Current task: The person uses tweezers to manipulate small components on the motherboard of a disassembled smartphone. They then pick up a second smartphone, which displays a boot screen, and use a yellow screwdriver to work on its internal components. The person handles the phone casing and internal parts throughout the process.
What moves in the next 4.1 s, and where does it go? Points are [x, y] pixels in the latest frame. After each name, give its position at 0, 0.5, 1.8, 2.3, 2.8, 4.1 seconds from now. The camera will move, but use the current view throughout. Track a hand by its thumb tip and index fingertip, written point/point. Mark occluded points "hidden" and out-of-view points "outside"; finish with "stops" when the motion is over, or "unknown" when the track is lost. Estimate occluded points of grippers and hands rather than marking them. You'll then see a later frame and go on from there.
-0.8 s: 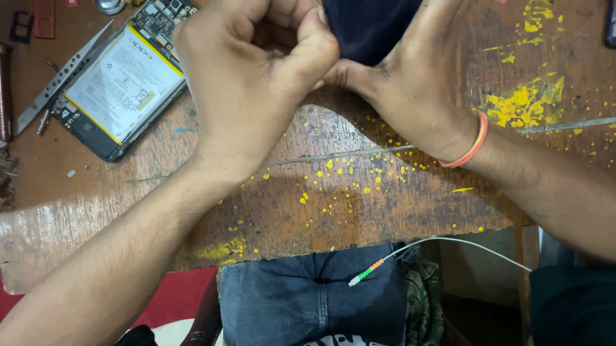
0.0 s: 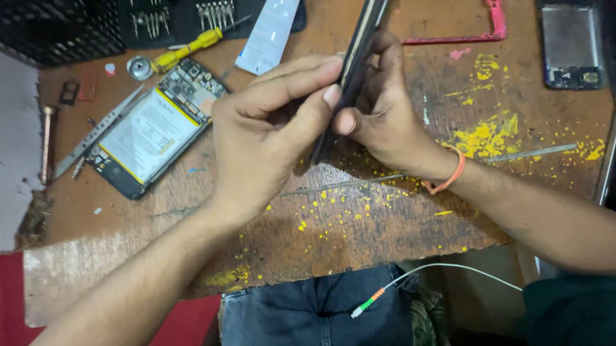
dark smartphone: [353, 72] [371, 49] [384, 43] [368, 37] [378, 37] [346, 67]
left hand: [328, 96]/[330, 72] [314, 96]/[318, 82] [321, 93]/[321, 89] [309, 92]/[314, 67] [314, 92]/[314, 81] [276, 77]/[291, 64]
right hand: [338, 119]/[363, 38] [323, 114]/[362, 58] [312, 110]/[356, 68] [317, 115]/[353, 66] [312, 119]/[357, 64] [313, 123]/[365, 29]

